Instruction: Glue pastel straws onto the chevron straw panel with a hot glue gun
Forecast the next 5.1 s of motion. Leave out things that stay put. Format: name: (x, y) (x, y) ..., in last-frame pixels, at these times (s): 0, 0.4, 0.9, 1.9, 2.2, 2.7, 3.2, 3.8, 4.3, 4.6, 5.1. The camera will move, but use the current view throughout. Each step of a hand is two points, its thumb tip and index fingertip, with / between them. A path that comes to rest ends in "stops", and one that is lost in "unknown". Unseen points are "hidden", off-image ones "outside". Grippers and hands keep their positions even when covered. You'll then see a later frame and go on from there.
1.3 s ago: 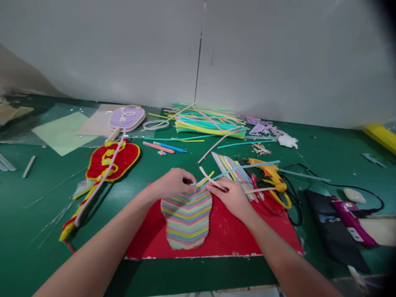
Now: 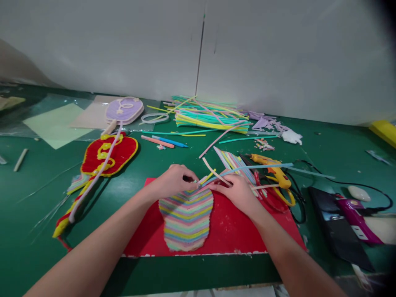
pale pink fuzzy straw: (238, 187) (238, 187) (236, 187) (235, 188) (236, 186) (272, 187) (242, 214) (244, 215) (239, 212) (231, 207) (229, 206)
light blue fuzzy straw: (243, 167) (233, 161) (235, 163) (237, 164) (233, 162) (223, 174) stops
left hand: (197, 184)/(198, 187) (197, 185)/(198, 187) (198, 186)/(198, 186) (199, 186)/(200, 188) (197, 173)/(200, 173) (172, 202)/(173, 184) (168, 208)/(170, 189) (175, 212)/(182, 193) stops
right hand: (209, 184)/(213, 188) (209, 182)/(210, 183) (208, 182)/(208, 183) (208, 186)/(206, 185) (212, 180)/(213, 179) (236, 185)/(223, 180) (220, 202)/(216, 201) (219, 205)/(215, 205) (218, 201)/(215, 200) (209, 197)/(204, 197) (205, 199)/(198, 197)

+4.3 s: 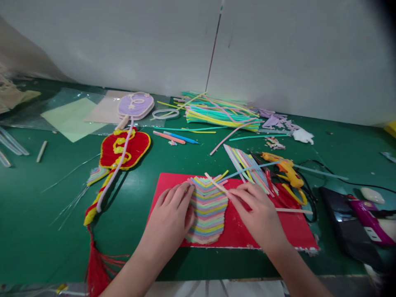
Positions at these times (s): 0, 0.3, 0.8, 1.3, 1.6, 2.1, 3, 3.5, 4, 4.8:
pale pink fuzzy straw: (254, 208) (246, 202) (244, 202) (244, 203) (244, 203) (245, 203) (234, 199) (235, 199) (235, 199) (237, 202)
left hand: (189, 206)/(194, 187) (189, 206)/(195, 187) (190, 206)/(196, 187) (190, 205)/(195, 187) (190, 204)/(196, 186) (190, 203)/(195, 185) (183, 188)/(184, 181) (200, 221)/(199, 193) (201, 216)/(197, 191) (193, 209)/(196, 188)
right hand: (231, 196)/(228, 195) (223, 193)/(217, 192) (219, 194)/(211, 192) (218, 194)/(212, 192) (218, 194)/(212, 193) (218, 194)/(213, 194) (223, 200)/(218, 199) (218, 199)/(214, 199) (217, 199)/(212, 198) (215, 195)/(212, 195)

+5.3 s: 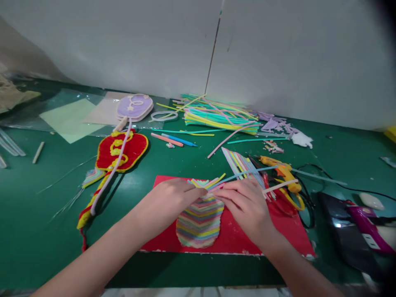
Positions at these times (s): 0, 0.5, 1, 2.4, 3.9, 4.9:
pale pink fuzzy straw: (243, 195) (232, 207) (225, 196) (220, 191) (233, 207) (232, 200)
right hand: (220, 195)/(215, 196) (225, 211)/(222, 217) (212, 203)/(209, 206) (216, 196)/(210, 199) (212, 201)/(208, 201) (208, 198)/(205, 197)

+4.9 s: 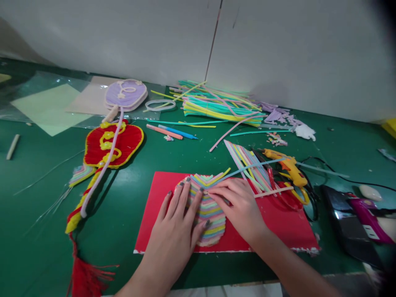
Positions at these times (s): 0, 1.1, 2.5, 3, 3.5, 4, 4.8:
pale pink fuzzy straw: (238, 196) (236, 195) (230, 179) (233, 180) (232, 180) (234, 179) (219, 179)
left hand: (204, 218)/(203, 191) (205, 218)/(203, 191) (203, 217)/(208, 192) (202, 217)/(209, 192) (196, 216)/(206, 193) (179, 194)/(174, 194) (161, 193)/(156, 189)
right hand: (211, 195)/(209, 193) (216, 193)/(207, 193) (237, 188)/(226, 186) (238, 196)/(226, 187) (232, 199)/(221, 185) (234, 199)/(222, 186) (215, 205)/(205, 188)

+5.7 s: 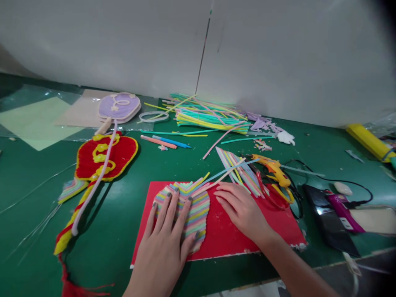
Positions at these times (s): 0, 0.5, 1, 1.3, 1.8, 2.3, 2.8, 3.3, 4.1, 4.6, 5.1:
pale pink fuzzy straw: (212, 183) (212, 183) (212, 183) (212, 183) (212, 183) (212, 183) (208, 187) (206, 180) stops
yellow hot glue gun: (273, 167) (273, 167) (276, 166) (304, 150) (243, 178) (238, 179) (236, 187) (226, 191) (223, 191) (226, 191) (232, 190)
left hand: (194, 230)/(192, 200) (193, 230)/(191, 199) (193, 230)/(191, 200) (192, 229)/(191, 200) (192, 229)/(193, 200) (179, 214)/(187, 199) (181, 203)/(185, 201) (176, 197)/(183, 196) stops
right hand: (221, 200)/(212, 191) (246, 176)/(241, 172) (279, 169)/(279, 176) (307, 164)/(309, 158) (236, 196)/(249, 182) (229, 195)/(243, 182) (230, 202)/(242, 189) (227, 206)/(233, 193) (228, 207)/(230, 192) (231, 207)/(233, 193) (236, 207)/(239, 192)

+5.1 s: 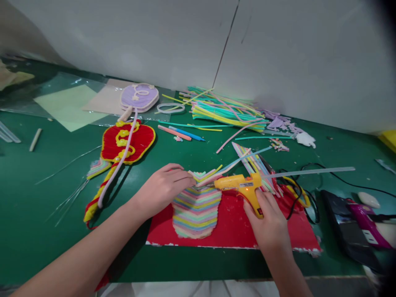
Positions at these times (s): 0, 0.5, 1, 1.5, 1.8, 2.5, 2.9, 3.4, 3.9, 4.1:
pale pink fuzzy straw: (218, 172) (219, 172) (220, 171) (213, 152) (209, 152) (208, 159) stops
yellow hot glue gun: (244, 185) (251, 184) (255, 183) (255, 184) (233, 179) (213, 173) (214, 174) (221, 179) (231, 185) (233, 185)
left hand: (189, 183)/(196, 186) (189, 183)/(196, 185) (189, 182)/(196, 183) (174, 161)/(179, 158) (173, 163)/(181, 165) (177, 179)/(179, 175) stops
right hand: (247, 202)/(251, 189) (253, 200)/(258, 187) (257, 199)/(262, 186) (243, 200)/(262, 189) (230, 197)/(244, 184) (222, 191)/(224, 179) (225, 192)/(223, 178) (233, 197)/(232, 186) (242, 204)/(241, 192) (241, 204)/(246, 192)

